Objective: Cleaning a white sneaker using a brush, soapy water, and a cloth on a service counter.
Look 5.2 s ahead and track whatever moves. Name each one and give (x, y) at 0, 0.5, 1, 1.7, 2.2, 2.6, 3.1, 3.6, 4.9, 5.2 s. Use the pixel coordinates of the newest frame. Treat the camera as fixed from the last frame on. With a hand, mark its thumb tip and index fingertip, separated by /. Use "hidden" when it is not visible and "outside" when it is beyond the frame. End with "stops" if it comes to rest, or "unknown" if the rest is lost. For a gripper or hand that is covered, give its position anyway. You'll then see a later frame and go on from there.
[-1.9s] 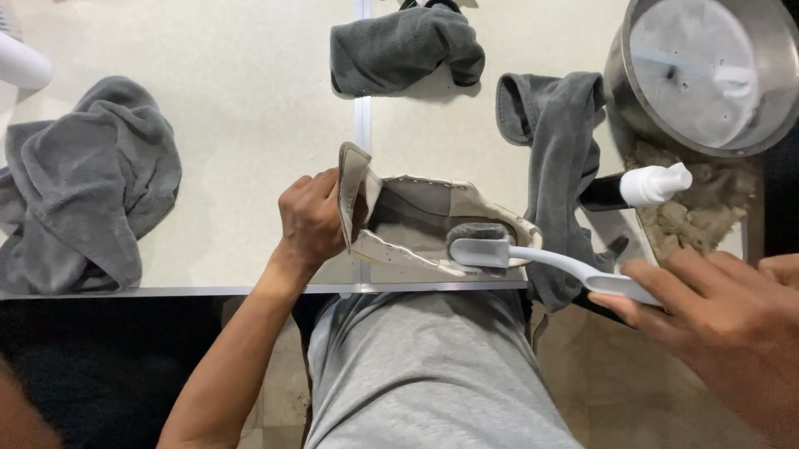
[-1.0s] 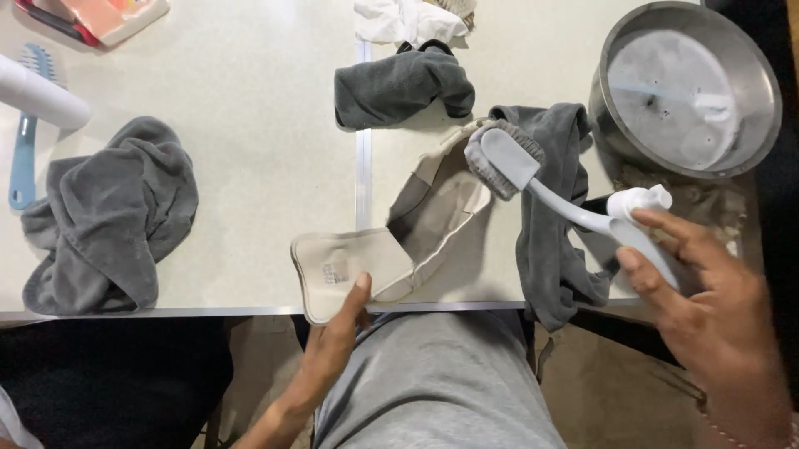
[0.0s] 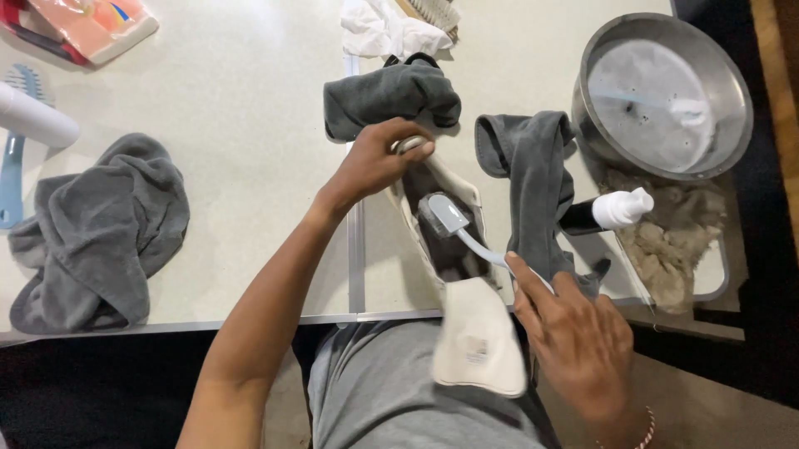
white sneaker: (456, 249) (444, 245) (440, 247) (438, 242) (435, 242) (438, 245) (449, 253) (432, 248) stops
long-handled pale grey shoe brush: (493, 258) (444, 237) (449, 243) (451, 216) (492, 236) (493, 242) (462, 224) (475, 241) (448, 248) (446, 242)
left hand: (432, 147)/(433, 146) (377, 166)/(393, 176) (364, 164)/(379, 181) (355, 161)/(371, 172) (354, 162)/(371, 173) (358, 166)/(375, 178) (383, 166)/(391, 177) (358, 169)/(371, 183) (356, 164)/(370, 172) (362, 168)/(377, 173)
right hand: (518, 298)/(514, 251) (473, 272)/(454, 230) (499, 279)/(466, 238) (474, 219)/(464, 212) (534, 248)/(549, 249) (519, 251)/(553, 254) (500, 254)/(504, 248) (494, 252)/(534, 263) (499, 270)/(483, 272) (452, 255)/(487, 269)

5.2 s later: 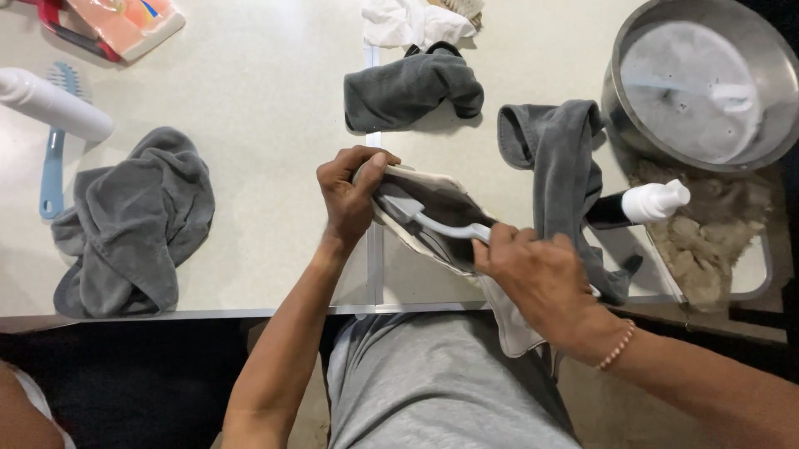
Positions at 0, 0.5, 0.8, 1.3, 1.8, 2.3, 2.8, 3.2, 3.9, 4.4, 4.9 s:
long-handled pale grey shoe brush: (467, 232) (479, 239) (460, 227) (483, 221) (523, 186) (491, 222) (475, 215) (468, 226) (465, 232) (476, 238) (500, 256)
left hand: (381, 158)/(395, 162) (357, 158)/(374, 164) (363, 159)/(382, 166) (361, 156)/(380, 169) (385, 164)/(400, 180) (363, 156)/(398, 178) (361, 154)/(393, 174) (352, 155)/(393, 168) (357, 158)/(397, 171) (357, 153)/(398, 169) (355, 150)/(396, 169)
right hand: (472, 245)/(509, 259) (506, 250)/(495, 213) (485, 256)/(473, 210) (500, 239)/(505, 199) (553, 210)/(566, 171) (516, 232)/(526, 209) (491, 228)/(509, 208) (486, 250)/(499, 221) (483, 255)/(487, 230) (498, 269)/(502, 242) (533, 291)/(530, 259)

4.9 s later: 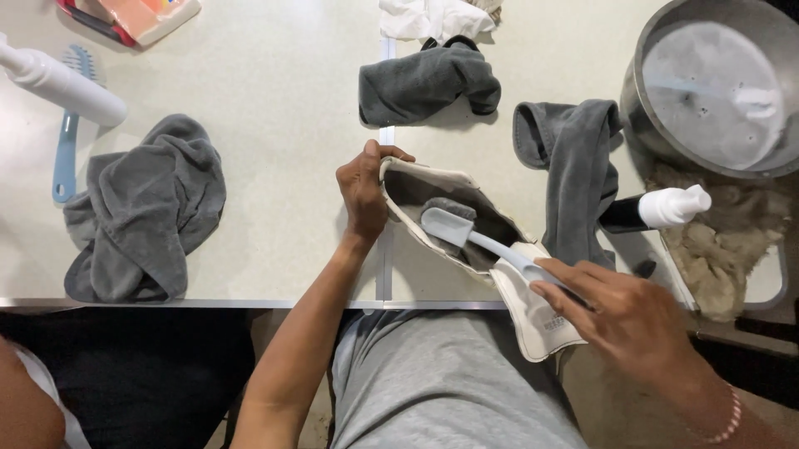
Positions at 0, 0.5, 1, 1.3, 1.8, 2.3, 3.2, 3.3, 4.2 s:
long-handled pale grey shoe brush: (512, 257) (503, 241) (477, 226) (509, 231) (538, 252) (496, 232) (483, 219) (488, 223) (521, 195)
right hand: (545, 293)/(543, 261) (530, 283)/(523, 252) (532, 259)/(490, 234) (569, 286)/(529, 244) (571, 276)/(559, 251) (529, 266)/(496, 216) (482, 233)/(522, 233) (490, 238)/(529, 241) (520, 219)/(587, 210)

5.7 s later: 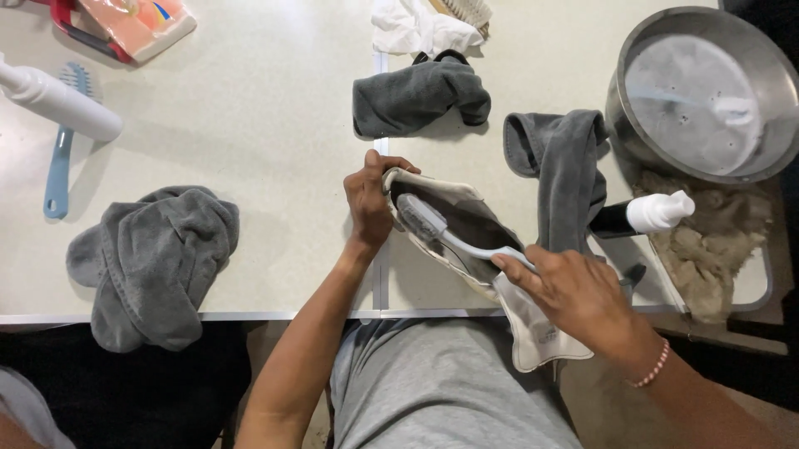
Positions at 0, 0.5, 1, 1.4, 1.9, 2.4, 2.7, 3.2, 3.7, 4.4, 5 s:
white sneaker: (467, 247) (468, 244) (483, 244) (477, 246) (458, 235) (455, 240) (456, 242) (465, 243) (467, 243) (461, 244) (435, 241)
long-handled pale grey shoe brush: (482, 253) (471, 228) (470, 208) (474, 223) (466, 219) (480, 233) (505, 241) (492, 226) (519, 224) (520, 226) (544, 226)
left hand: (367, 153)/(415, 172) (369, 161)/(413, 173) (388, 182)/(420, 183) (369, 178)/(411, 182) (376, 173)/(415, 179) (370, 160)/(407, 172) (359, 155)/(402, 174) (369, 159)/(406, 179) (370, 158)/(405, 181) (370, 157)/(400, 180) (360, 133)/(386, 170)
right hand: (501, 259)/(537, 287) (486, 216)/(518, 253) (475, 202)/(542, 223) (482, 216)/(551, 234) (488, 225)/(498, 233) (481, 251)/(467, 212) (521, 265)/(512, 227) (506, 244)/(503, 203) (524, 239)/(537, 206) (533, 243)/(539, 205) (567, 242)/(563, 199)

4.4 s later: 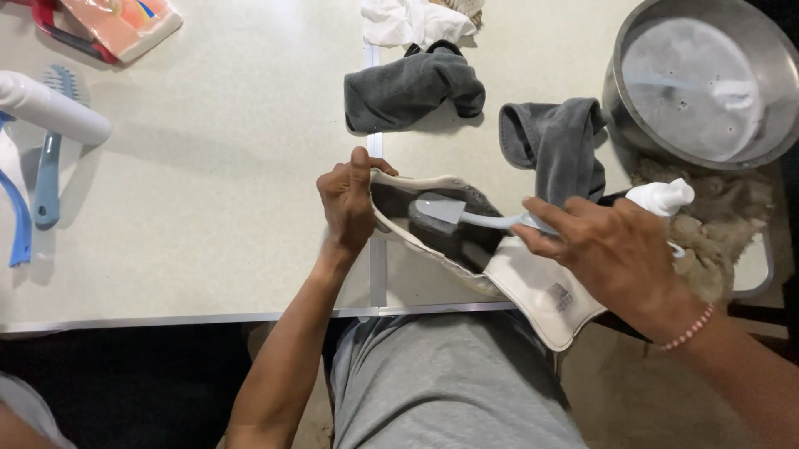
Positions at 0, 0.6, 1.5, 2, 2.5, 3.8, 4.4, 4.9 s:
white sneaker: (457, 242) (430, 239) (431, 239) (438, 244) (440, 238) (408, 224) (409, 230) (375, 227)
long-handled pale grey shoe brush: (517, 222) (541, 222) (537, 221) (536, 221) (545, 246) (624, 212) (550, 282) (482, 276)
left hand: (362, 155)/(394, 177) (351, 131)/(379, 167) (403, 111)/(390, 170) (434, 112)/(385, 165) (429, 105)/(384, 162) (328, 243)/(333, 260) (437, 175)/(428, 163) (343, 157)/(332, 198)
right hand: (530, 239)/(535, 201) (565, 237)/(560, 194) (557, 243)/(567, 202) (535, 243)/(592, 239) (550, 260)/(612, 257) (663, 227)/(667, 217) (586, 306)/(570, 264) (522, 311)/(495, 268)

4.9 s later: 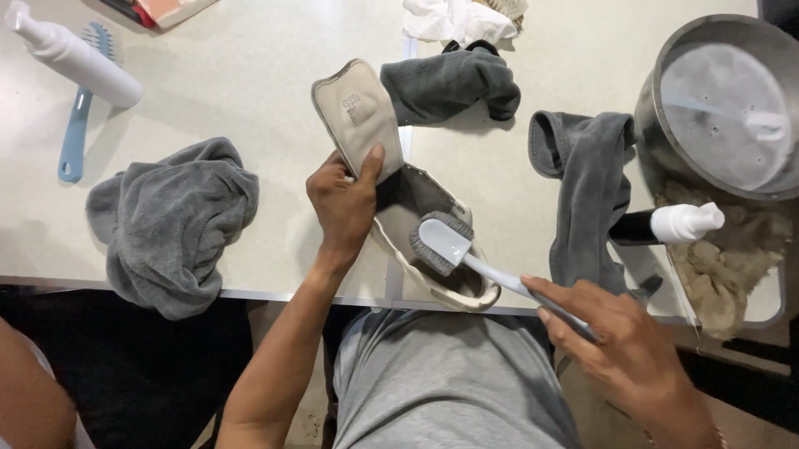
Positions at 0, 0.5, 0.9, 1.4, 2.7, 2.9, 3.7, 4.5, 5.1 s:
white sneaker: (406, 222) (414, 233) (418, 235) (430, 236) (444, 235) (443, 234) (444, 227) (453, 225) (466, 228)
long-handled pale grey shoe brush: (509, 282) (493, 256) (472, 222) (505, 228) (537, 247) (539, 266) (530, 257) (533, 249) (536, 248)
left hand: (382, 149)/(366, 189) (381, 169)/(393, 169) (394, 169)/(396, 181) (404, 176)/(392, 196) (411, 174)/(395, 197) (414, 176)/(399, 199) (407, 233)/(392, 207) (413, 267)/(405, 196) (423, 265)/(418, 203)
right hand: (548, 321)/(525, 275) (509, 280)/(523, 243) (470, 230)/(497, 203) (514, 243)/(543, 198) (557, 269)/(572, 251) (559, 290)/(580, 265) (629, 266)/(607, 216) (576, 276)/(541, 236) (575, 275)/(542, 239)

